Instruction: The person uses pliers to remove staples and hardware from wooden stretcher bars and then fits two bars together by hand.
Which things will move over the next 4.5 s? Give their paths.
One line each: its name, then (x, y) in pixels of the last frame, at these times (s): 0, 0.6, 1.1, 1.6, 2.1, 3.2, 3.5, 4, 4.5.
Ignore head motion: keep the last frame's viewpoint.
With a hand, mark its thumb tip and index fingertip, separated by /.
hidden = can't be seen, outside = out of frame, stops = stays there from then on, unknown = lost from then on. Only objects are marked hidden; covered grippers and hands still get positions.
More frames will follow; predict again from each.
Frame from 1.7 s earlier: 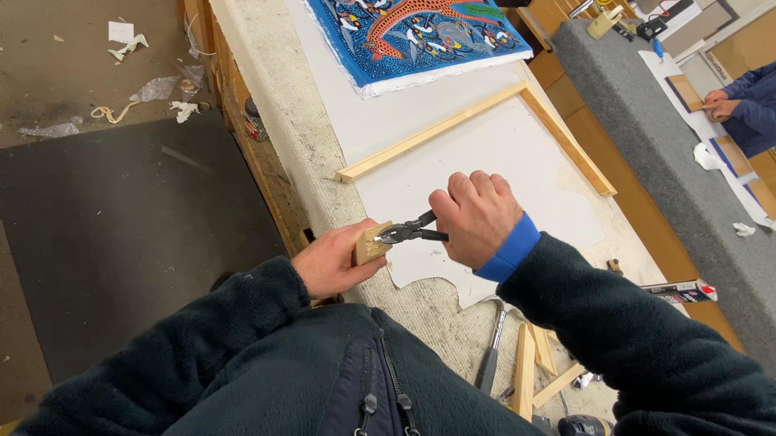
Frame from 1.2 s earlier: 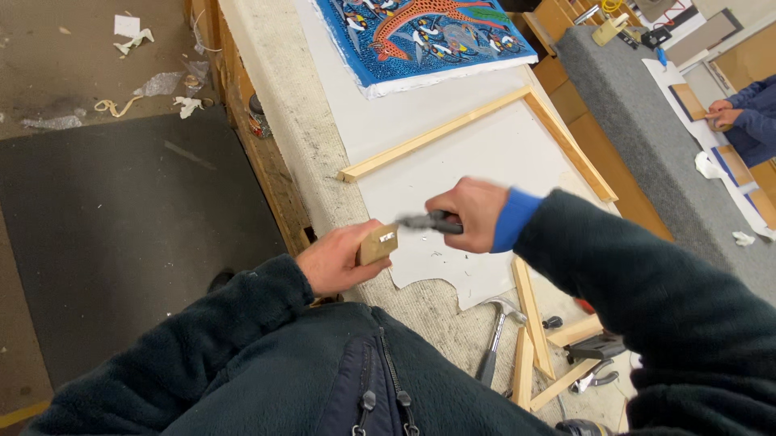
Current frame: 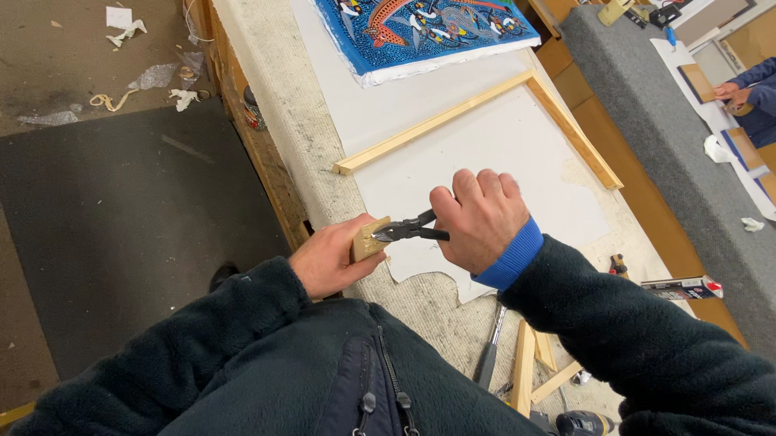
black-handled cutting pliers: (410, 229) (420, 199) (457, 296) outside outside (173, 394) (174, 407) (188, 409) (184, 400)
L-shaped pair of joined wooden stretcher bars: (369, 240) (375, 244) (373, 238) (378, 270) (287, 379) (257, 413) (258, 416) (260, 412) (263, 409)
left hand: (384, 257)/(381, 238) (387, 261)/(386, 239) (387, 269)/(401, 249) (351, 275)/(355, 270) (299, 387)/(303, 365) (214, 393)/(225, 401) (214, 396)/(224, 403) (209, 385)/(216, 405) (213, 379)/(218, 401)
right hand: (446, 214)/(449, 208) (432, 217)/(443, 212) (431, 317)/(439, 308) (281, 418)/(278, 420) outside (137, 397)/(169, 414) (138, 410)/(167, 424) (147, 423)/(166, 433) (140, 409)/(175, 407)

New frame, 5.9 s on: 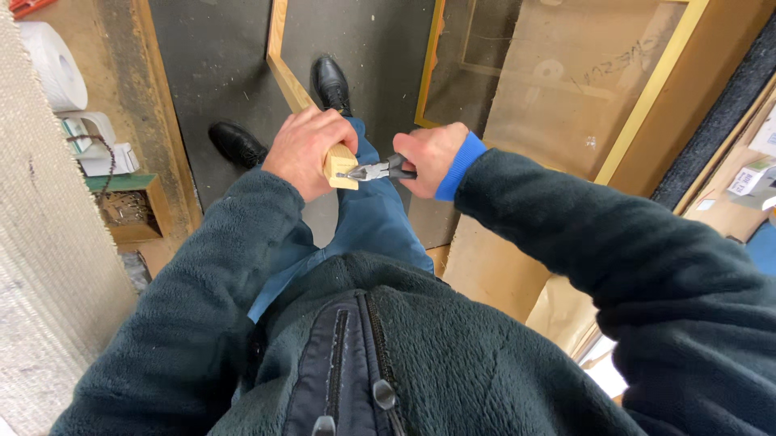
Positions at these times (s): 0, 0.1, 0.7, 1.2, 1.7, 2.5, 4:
black-handled cutting pliers: (382, 171) (384, 168) (387, 177) (381, 187) (383, 196) (384, 198) (381, 189)
L-shaped pair of joined wooden stretcher bars: (295, 94) (297, 93) (299, 89) (297, 89) (299, 95) (301, 101) (312, 101)
right hand: (402, 168)/(412, 164) (401, 156)/(410, 156) (411, 203)/(407, 170) (399, 218)/(412, 202) (391, 233)/(412, 227) (394, 231)/(407, 212) (400, 205)/(403, 176)

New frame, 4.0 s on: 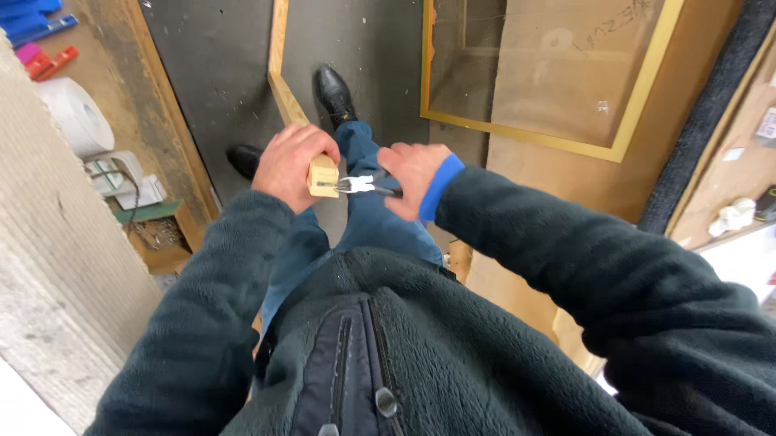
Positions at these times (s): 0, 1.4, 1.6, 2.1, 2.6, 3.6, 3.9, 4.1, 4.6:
black-handled cutting pliers: (370, 184) (357, 168) (348, 170) (357, 178) (355, 177) (370, 175) (353, 173) (343, 171) (340, 174)
L-shaped pair of joined wooden stretcher bars: (291, 109) (295, 104) (294, 103) (298, 103) (295, 99) (319, 108) (322, 109) (319, 111) (316, 108)
left hand: (329, 178)/(333, 160) (338, 174)/(336, 158) (329, 172)/(330, 158) (330, 173)/(332, 159) (329, 172)/(332, 157) (351, 167)/(353, 159) (343, 155)/(341, 158) (338, 154)/(335, 159) (339, 157)/(337, 148)
right hand: (392, 196)/(390, 168) (379, 165)/(378, 149) (371, 169)/(369, 152) (383, 198)/(380, 162) (380, 203)/(371, 167) (382, 186)/(393, 176) (364, 184)/(377, 178) (354, 185)/(368, 183) (334, 199)/(340, 205)

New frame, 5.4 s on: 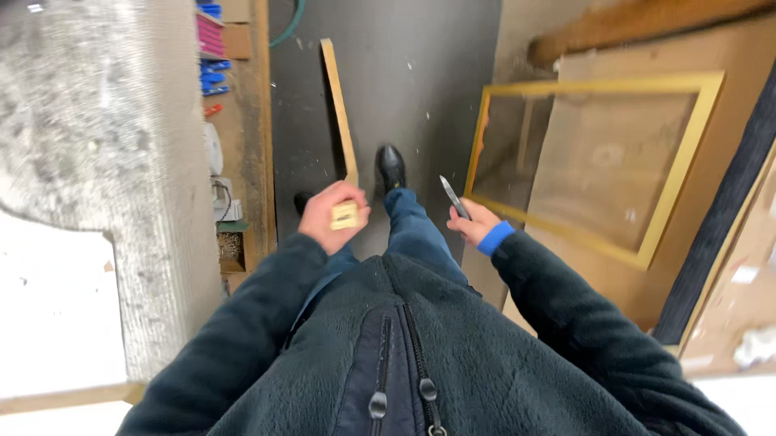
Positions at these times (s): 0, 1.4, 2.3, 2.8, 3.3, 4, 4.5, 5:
black-handled cutting pliers: (456, 201) (414, 88) outside stops
L-shaped pair of joined wooden stretcher bars: (352, 179) (290, 233) (261, 392) (292, 335) (307, 286) outside (299, 89) (320, 171)
left hand: (370, 210)/(365, 209) (297, 224)/(271, 212) (254, 383)/(216, 380) (239, 381)/(185, 375) (307, 330)/(234, 315) (336, 333)/(320, 332) (301, 325)/(289, 319) (307, 424)/(281, 435)
right hand: (446, 223)/(453, 224) (402, 128)/(402, 128) (173, 286)/(155, 265) (299, 345)/(232, 317) (303, 285)/(290, 261) unknown

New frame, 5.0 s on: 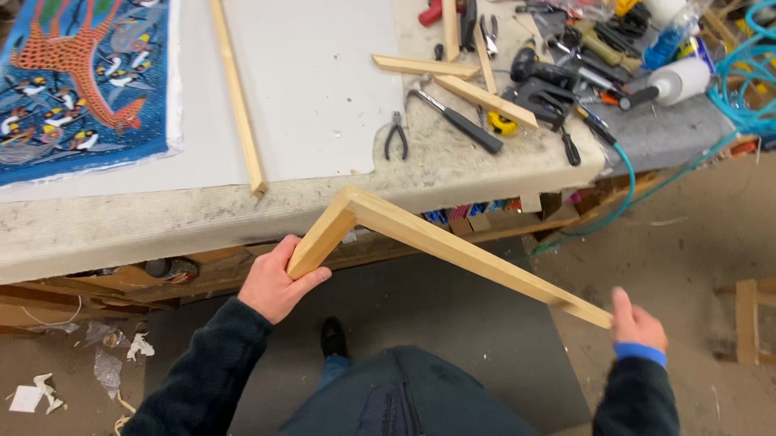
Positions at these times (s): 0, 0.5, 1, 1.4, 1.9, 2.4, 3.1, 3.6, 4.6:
L-shaped pair of joined wooden stretcher bars: (467, 257) (428, 255) (427, 268) (428, 259) (495, 216) (404, 187) (401, 172) (401, 167) (398, 163)
left hand: (326, 270)/(305, 259) (361, 288)/(342, 288) (360, 292)/(353, 305) (362, 272)/(354, 283) (347, 152)/(370, 88) (291, 173)/(282, 152) (307, 152)/(296, 138) (305, 142)/(301, 136) (292, 136)/(299, 137)
right hand: (607, 292)/(602, 324) (460, 290)/(475, 297) (461, 303)/(479, 314) (459, 297)/(474, 314) (554, 290)/(548, 239) (405, 192)/(412, 176) (410, 184)/(421, 162) (409, 181)/(421, 163) (404, 171)/(418, 157)

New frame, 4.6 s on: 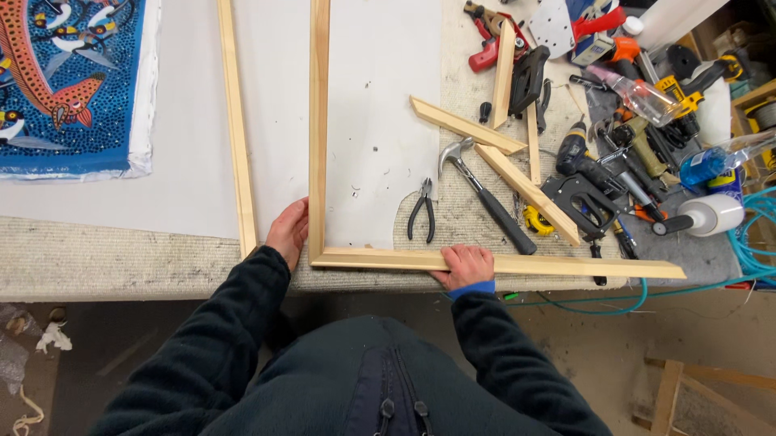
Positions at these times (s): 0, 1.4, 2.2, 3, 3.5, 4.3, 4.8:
L-shaped pair of joined wooden stretcher bars: (424, 260) (410, 260) (402, 259) (399, 258) (396, 259) (380, 262) (380, 262)
left hand: (305, 203)/(311, 197) (290, 199)/(303, 206) (285, 198)/(299, 200) (288, 197)/(303, 201) (300, 205)/(307, 208) (340, 225)/(340, 207) (390, 179)/(384, 173)
right hand: (428, 268)/(444, 251) (427, 267)/(451, 254) (428, 267)/(452, 256) (427, 267)/(451, 255) (426, 266)/(448, 256) (407, 213)/(440, 211) (422, 194)/(429, 196)

